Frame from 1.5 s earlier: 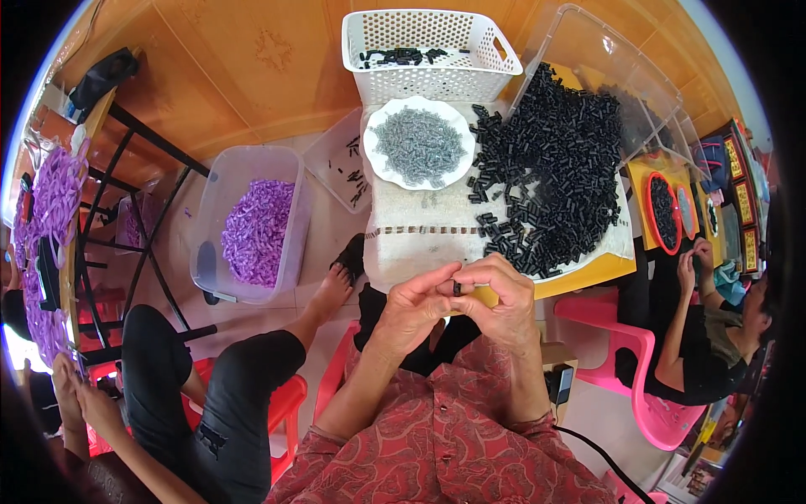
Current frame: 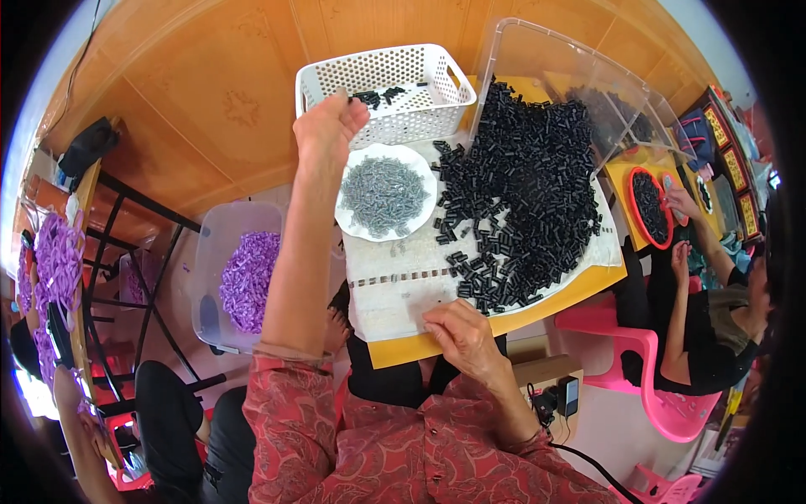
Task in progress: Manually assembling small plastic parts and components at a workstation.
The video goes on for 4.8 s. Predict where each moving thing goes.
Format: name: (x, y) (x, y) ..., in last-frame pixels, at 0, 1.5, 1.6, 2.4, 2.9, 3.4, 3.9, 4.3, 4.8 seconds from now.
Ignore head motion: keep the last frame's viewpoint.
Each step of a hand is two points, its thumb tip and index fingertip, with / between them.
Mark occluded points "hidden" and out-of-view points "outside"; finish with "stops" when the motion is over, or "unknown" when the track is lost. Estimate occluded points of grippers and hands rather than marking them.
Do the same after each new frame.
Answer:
small black plastic piece: hidden (467, 249) (467, 249) (393, 278) hidden hidden hidden hidden hidden
small black plastic piece: hidden hidden hidden hidden hidden (478, 239) (450, 258) (399, 296) hidden
left hand: (344, 94)/(350, 98) (412, 297)/(416, 288) (413, 297)/(417, 288) (384, 277)/(384, 266) (294, 209)/(297, 206) (410, 285)/(412, 275) (419, 287)/(421, 276) (387, 292)/(390, 283) (316, 251)/(318, 248)
right hand: (433, 325)/(433, 318) (479, 253)/(481, 250) (479, 254)/(482, 251) (441, 293)/(445, 288) (454, 312)/(456, 308) (489, 251)/(487, 243) (465, 260)/(468, 257) (413, 305)/(414, 293) (463, 273)/(466, 269)

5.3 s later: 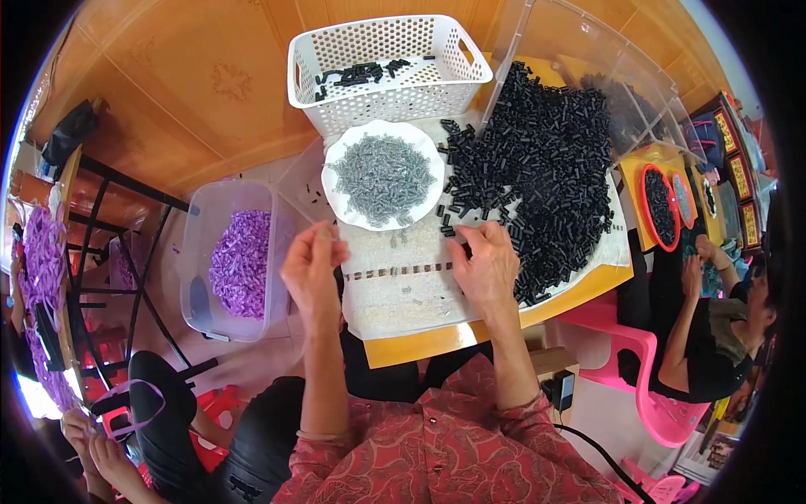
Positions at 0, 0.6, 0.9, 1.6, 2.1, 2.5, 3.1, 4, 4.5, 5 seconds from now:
black plastic tube: (448, 232) (442, 236) (441, 261) (453, 283) (441, 297) (440, 297) (427, 302) (393, 288) stops
small grey translucent insert: hidden hidden hidden hidden hidden hidden hidden (405, 223) (404, 228) (421, 252)
left hand: (322, 232)/(326, 226) (396, 278)/(398, 268) (412, 284)/(416, 271) (432, 250)/(440, 232) (427, 250)/(430, 242) (434, 259)/(435, 249) (427, 310)/(425, 293) (383, 290)/(387, 277) stops
right hand: (459, 243)/(464, 235) (452, 245)/(454, 235) (447, 269)/(451, 258) (457, 289)/(464, 283) (449, 302)/(452, 293) (449, 303)/(451, 292) (439, 301)/(438, 296) (418, 232)/(415, 216) (416, 235)/(413, 228) (431, 262)/(431, 252)

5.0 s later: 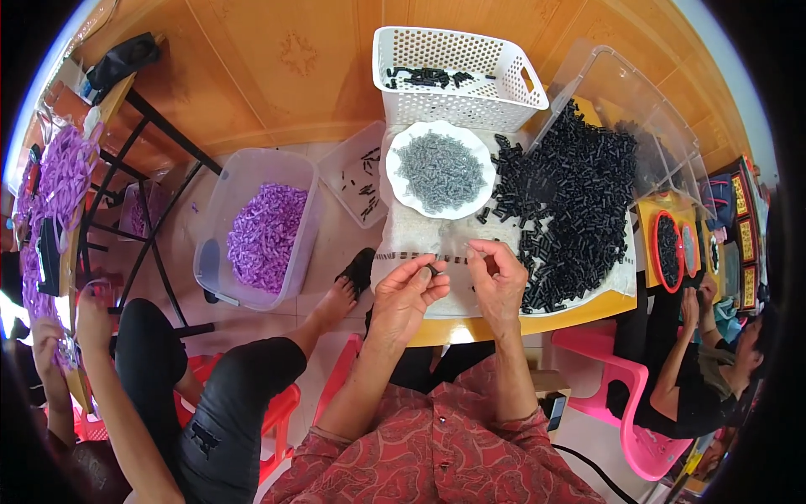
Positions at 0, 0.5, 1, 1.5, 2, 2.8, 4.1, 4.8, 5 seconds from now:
black plastic tube: (432, 268) (434, 271) (436, 273) (437, 274) (437, 274) (446, 279) (459, 312) (446, 288) (446, 287)
small grey translucent insert: (466, 244) (441, 277) (442, 278) (443, 279) (445, 278) (452, 279) hidden hidden hidden
left hand: (424, 272)/(431, 256) (424, 273)/(432, 258) (425, 275)/(432, 259) (425, 275)/(433, 260) (424, 274)/(434, 262) (437, 284)/(442, 265) (452, 305)/(456, 298) (436, 291)/(446, 274) (436, 292)/(444, 272)
right hand: (473, 255)/(475, 246) (448, 286)/(449, 276) (449, 287)/(451, 277) (447, 287)/(450, 278) (454, 289)/(453, 281) (458, 287)/(459, 280) (461, 325)/(469, 318) (488, 298)/(481, 281) (486, 293)/(482, 282)

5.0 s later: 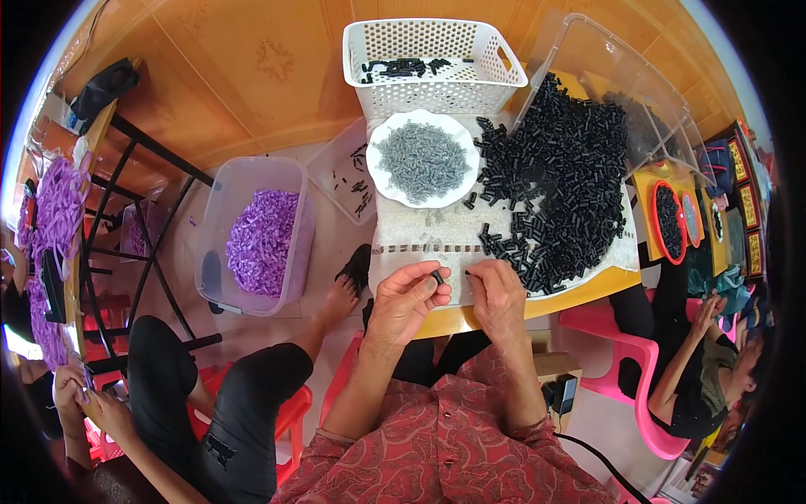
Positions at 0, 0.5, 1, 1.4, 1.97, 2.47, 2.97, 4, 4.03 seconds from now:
small black plastic cap: (467, 272) (460, 283) (450, 285) (448, 285) (448, 284) (449, 282) hidden hidden hidden
right hand: (481, 280)/(475, 268) (465, 295)/(467, 285) (458, 294)/(458, 286) (455, 294)/(454, 286) stops

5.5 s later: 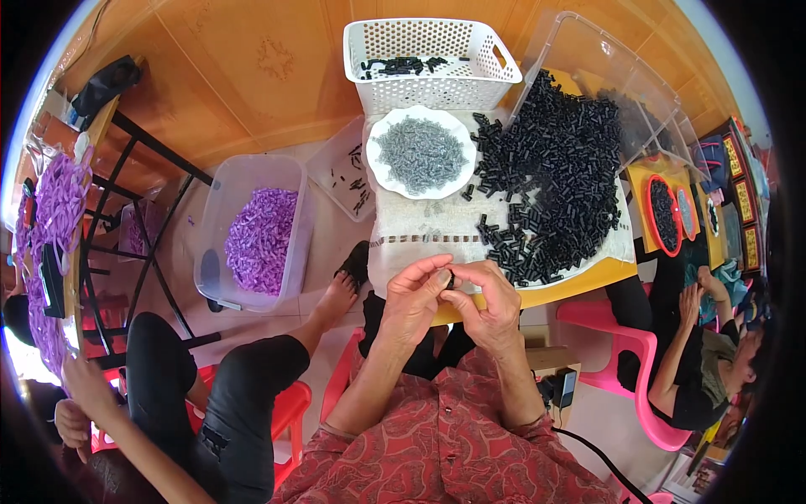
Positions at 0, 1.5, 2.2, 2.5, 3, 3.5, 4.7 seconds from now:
black plastic tube: (450, 280) (435, 258) hidden hidden hidden hidden hidden
black plastic tube: hidden (467, 194) (467, 194) (467, 194) (468, 195) (469, 216) (432, 248)
left hand: (444, 276)/(449, 256) (431, 262)/(434, 242) (394, 60)/(400, 65) (412, 174)/(412, 173) (422, 243)/(423, 239) (431, 247)/(435, 244) (424, 254)/(428, 240)
right hand: (448, 291)/(459, 270) (458, 283)/(466, 257) (456, 286)/(456, 277) (472, 256)/(472, 250) (473, 206)/(476, 196) (477, 223)/(481, 217) (470, 225)/(473, 222)

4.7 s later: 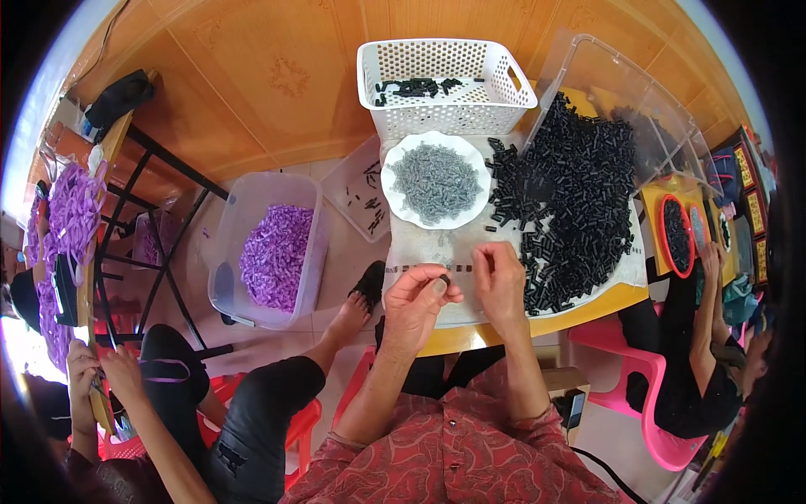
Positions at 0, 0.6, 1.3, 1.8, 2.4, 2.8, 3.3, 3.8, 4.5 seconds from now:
black plastic tube: (445, 280) (445, 288) (449, 294) (454, 295) (448, 291) (450, 291) hidden hidden hidden
right hand: (482, 254)/(486, 252) (470, 304)/(474, 300) (461, 306)/(467, 305) (462, 302)/(471, 304) (521, 255)/(523, 251) (528, 245)/(529, 242) (523, 241)/(517, 226) (538, 238)/(531, 225) (534, 242)/(528, 234)

